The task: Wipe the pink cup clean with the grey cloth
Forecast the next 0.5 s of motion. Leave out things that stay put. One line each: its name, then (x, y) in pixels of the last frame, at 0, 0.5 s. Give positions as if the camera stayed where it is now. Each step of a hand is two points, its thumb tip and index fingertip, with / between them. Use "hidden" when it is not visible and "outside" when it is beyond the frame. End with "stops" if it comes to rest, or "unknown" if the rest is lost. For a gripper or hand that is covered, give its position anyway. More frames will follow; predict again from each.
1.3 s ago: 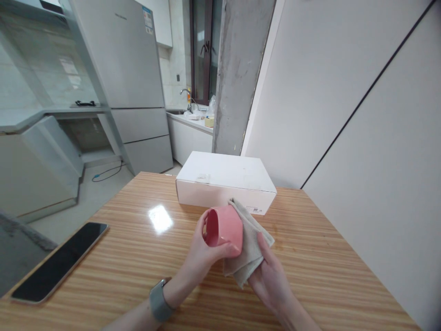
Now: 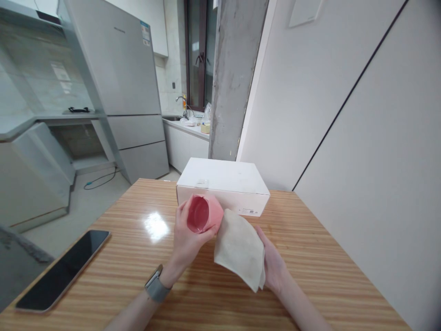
grey cloth: (240, 248) (274, 286)
right hand: (251, 227)/(236, 232) (280, 278)/(282, 253)

